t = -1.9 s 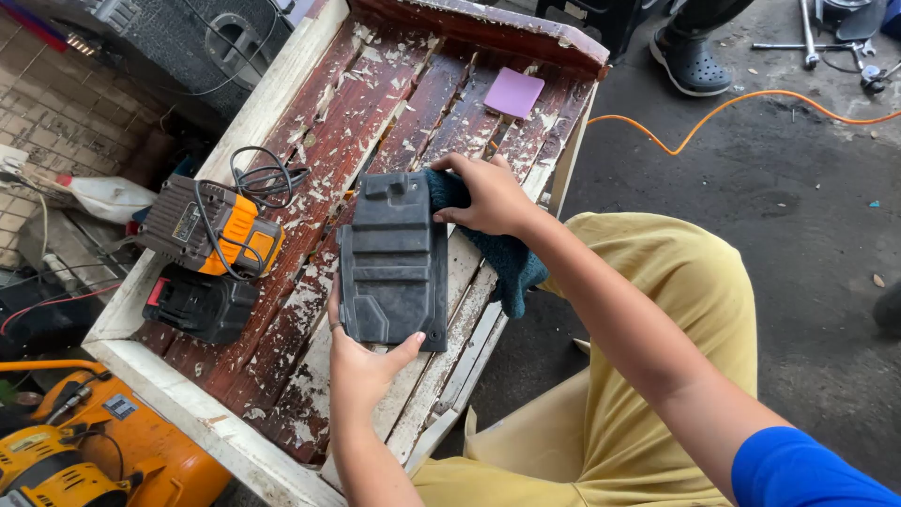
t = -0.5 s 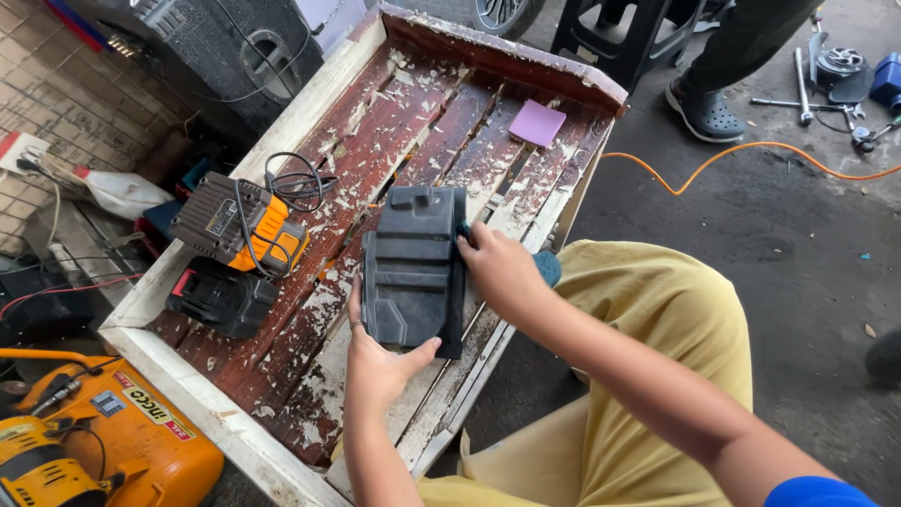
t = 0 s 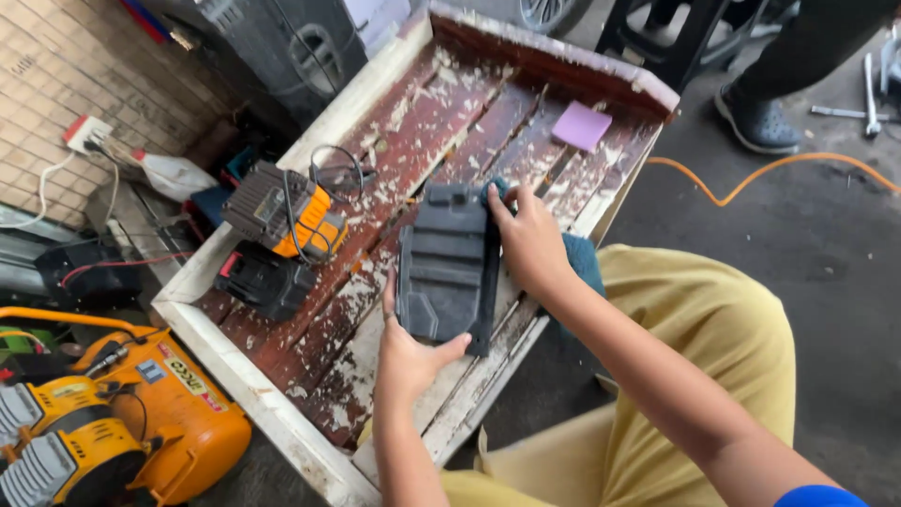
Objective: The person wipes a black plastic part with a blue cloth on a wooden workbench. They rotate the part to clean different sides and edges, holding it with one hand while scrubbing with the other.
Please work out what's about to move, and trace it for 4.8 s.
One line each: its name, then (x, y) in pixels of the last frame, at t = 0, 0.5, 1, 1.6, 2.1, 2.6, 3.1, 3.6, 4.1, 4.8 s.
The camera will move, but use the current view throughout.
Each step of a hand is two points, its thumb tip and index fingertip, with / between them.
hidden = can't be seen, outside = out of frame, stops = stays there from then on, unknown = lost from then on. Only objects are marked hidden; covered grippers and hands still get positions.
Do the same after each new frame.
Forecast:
blue cloth: (577, 263) (544, 267) (564, 259) (564, 266) (564, 262) (565, 271) (560, 259) (565, 263) (558, 269) (543, 279)
left hand: (477, 342)/(393, 267) (470, 337)/(386, 264) (471, 335)/(386, 264) (469, 338)/(386, 262) (470, 338)/(382, 262) (468, 330)/(388, 256) (474, 336)/(381, 262) (466, 336)/(360, 274) stops
right hand: (506, 223)/(490, 194) (520, 198)/(508, 176) (502, 242)/(484, 208) (502, 224)/(480, 191) (503, 225)/(484, 194) (506, 230)/(480, 196) (497, 199)/(479, 170) (501, 205)/(487, 173) (504, 215)/(480, 183) (497, 194)/(475, 173)

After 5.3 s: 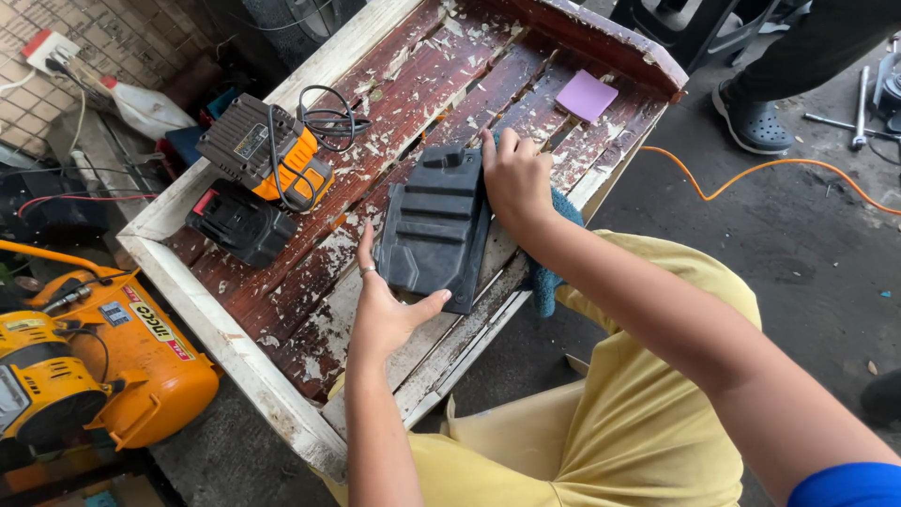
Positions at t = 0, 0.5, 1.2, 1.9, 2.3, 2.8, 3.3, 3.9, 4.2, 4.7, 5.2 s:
left hand: (455, 297)/(368, 221) (456, 301)/(366, 220) (459, 300)/(375, 217) (456, 301)/(384, 220) (458, 300)/(394, 229) stops
right hand: (499, 144)/(491, 132) (517, 149)/(504, 116) (521, 137)/(518, 128) (514, 146)/(515, 139) (515, 145)/(516, 139) (496, 164)/(495, 154) (504, 155)/(497, 149) (499, 160)/(494, 159) (501, 141)/(496, 144) (500, 148)/(500, 153) (515, 141)/(499, 140)

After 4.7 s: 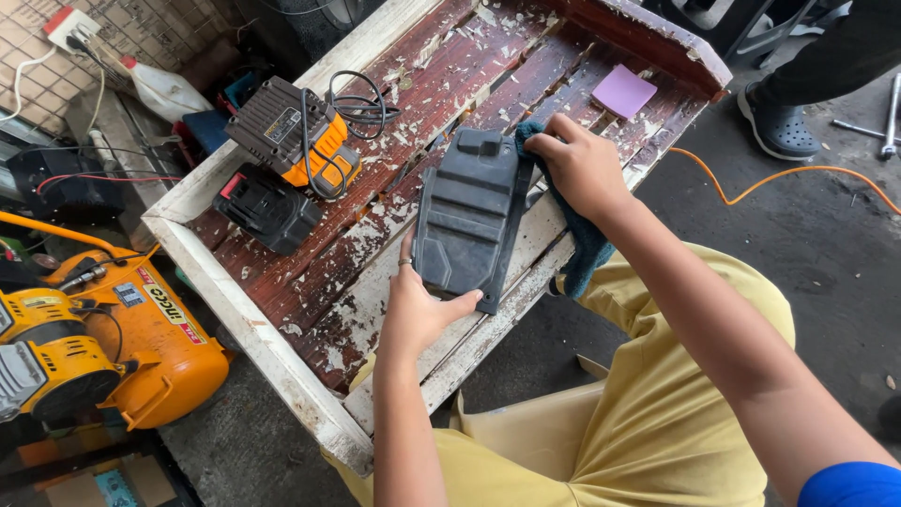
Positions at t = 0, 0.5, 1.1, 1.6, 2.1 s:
blue cloth: (581, 232) (586, 234) (583, 231) (578, 258) (583, 263)
right hand: (536, 145)/(535, 150) (551, 139)/(535, 136) (547, 149)/(535, 146) (532, 188)/(529, 197) (501, 283)/(491, 294)

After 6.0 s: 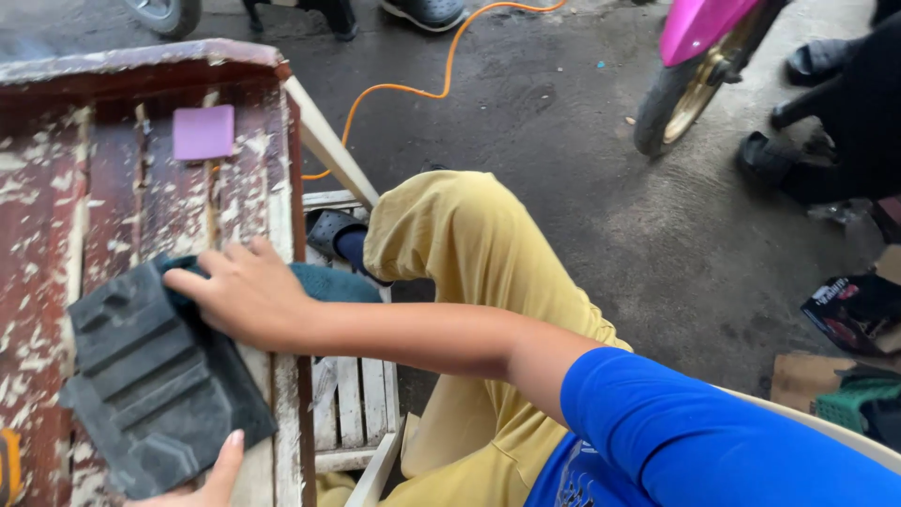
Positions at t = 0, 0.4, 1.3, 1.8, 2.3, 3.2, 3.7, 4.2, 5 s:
black ribbed plastic part: (162, 380) (159, 364) (147, 371) (138, 381) (145, 377) (129, 381) (114, 395) (112, 390) (124, 399)
blue cloth: (317, 284) (316, 280) (353, 432) (310, 300) (314, 303) (307, 455) (207, 283) (199, 293) (243, 322)
left hand: (231, 442)/(156, 455) (233, 436)/(146, 422) (245, 430)/(118, 430) (240, 434)/(114, 432) (240, 433)/(112, 433) (220, 436)/(95, 436) (208, 443)/(79, 437) (211, 444)/(85, 440) (213, 452)/(97, 441)
right hand: (206, 297)/(180, 275) (224, 302)/(183, 282) (269, 406)/(254, 396) (236, 314)/(187, 306) (229, 290)/(163, 270) (289, 426)/(252, 407) (211, 313)/(198, 278) (223, 321)/(201, 306) (156, 383)/(119, 375)

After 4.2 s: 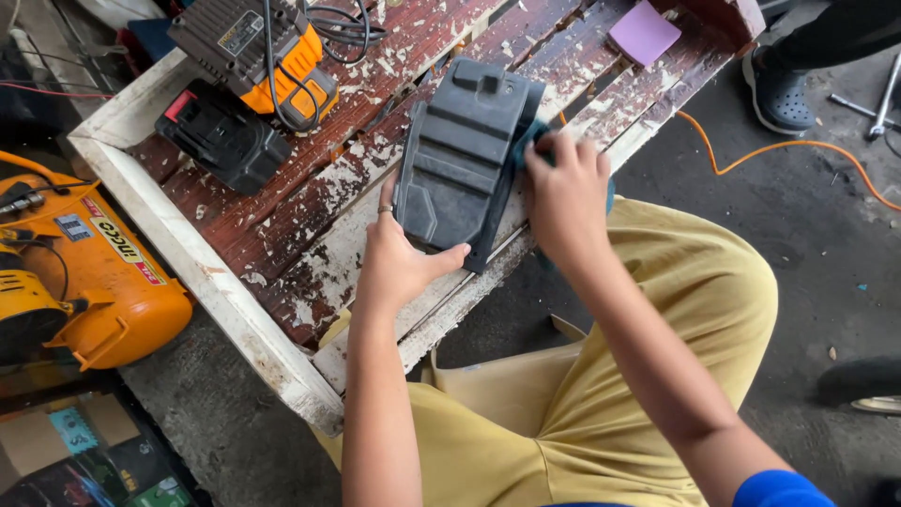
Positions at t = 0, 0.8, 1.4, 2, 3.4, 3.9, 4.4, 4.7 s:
black ribbed plastic part: (462, 158) (458, 170) (456, 180) (444, 190) (416, 229) (424, 227) (432, 221) (436, 223)
blue cloth: (535, 148) (579, 200) (713, 166) (607, 141) (591, 203) (564, 189) (586, 186) (585, 198)
left hand: (476, 254)/(407, 170) (474, 261)/(408, 177) (367, 183)/(376, 186) (414, 195)/(347, 166) (460, 203)/(402, 146) (475, 195)/(407, 148) (468, 194)/(419, 152) (464, 187)/(420, 153)
right hand: (524, 180)/(526, 158) (483, 181)/(474, 153) (821, 140)/(790, 133) (532, 199)/(524, 171) (637, 160)/(621, 141) (522, 220)/(501, 194) (514, 175)/(496, 153) (543, 218)/(524, 191)

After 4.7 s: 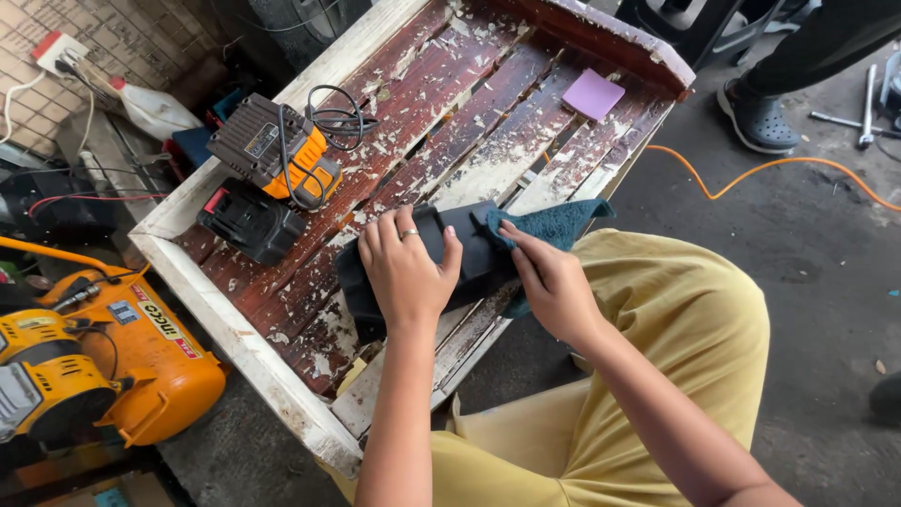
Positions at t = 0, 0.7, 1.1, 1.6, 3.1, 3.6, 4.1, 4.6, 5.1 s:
blue cloth: (552, 230) (553, 235) (560, 249) (549, 230) (543, 232) (538, 275) (544, 243) (537, 268) (551, 239)
right hand: (519, 250)/(500, 229) (519, 254)/(503, 234) (483, 215)/(474, 209) (503, 248)/(488, 230) (507, 258)/(490, 234) (468, 218)/(456, 207) (503, 267)/(488, 240) (476, 219)/(465, 204) (488, 233)/(483, 211)

